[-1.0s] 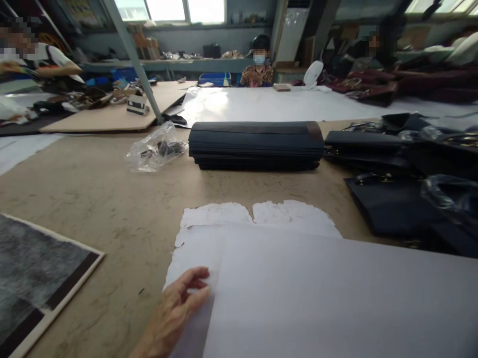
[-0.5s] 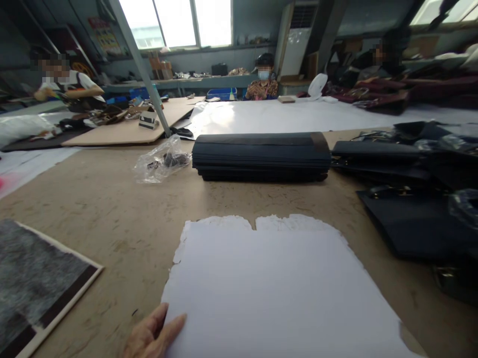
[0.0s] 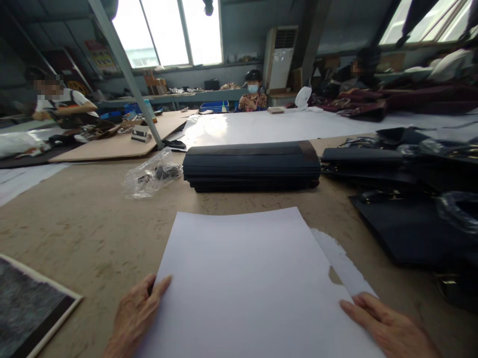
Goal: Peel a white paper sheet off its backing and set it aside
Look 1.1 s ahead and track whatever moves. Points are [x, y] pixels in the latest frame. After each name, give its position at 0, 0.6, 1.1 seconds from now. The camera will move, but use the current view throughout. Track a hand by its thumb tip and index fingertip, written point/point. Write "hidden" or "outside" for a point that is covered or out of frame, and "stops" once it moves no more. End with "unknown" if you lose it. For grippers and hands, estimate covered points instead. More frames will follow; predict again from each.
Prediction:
white paper sheet with a notch: [250, 293] [258, 272] [253, 253]
left hand: [168, 275]/[162, 289] [180, 257]/[175, 273] [186, 240]/[181, 250]
right hand: [343, 300]/[352, 315] [343, 280]/[354, 298] [335, 262]/[342, 277]

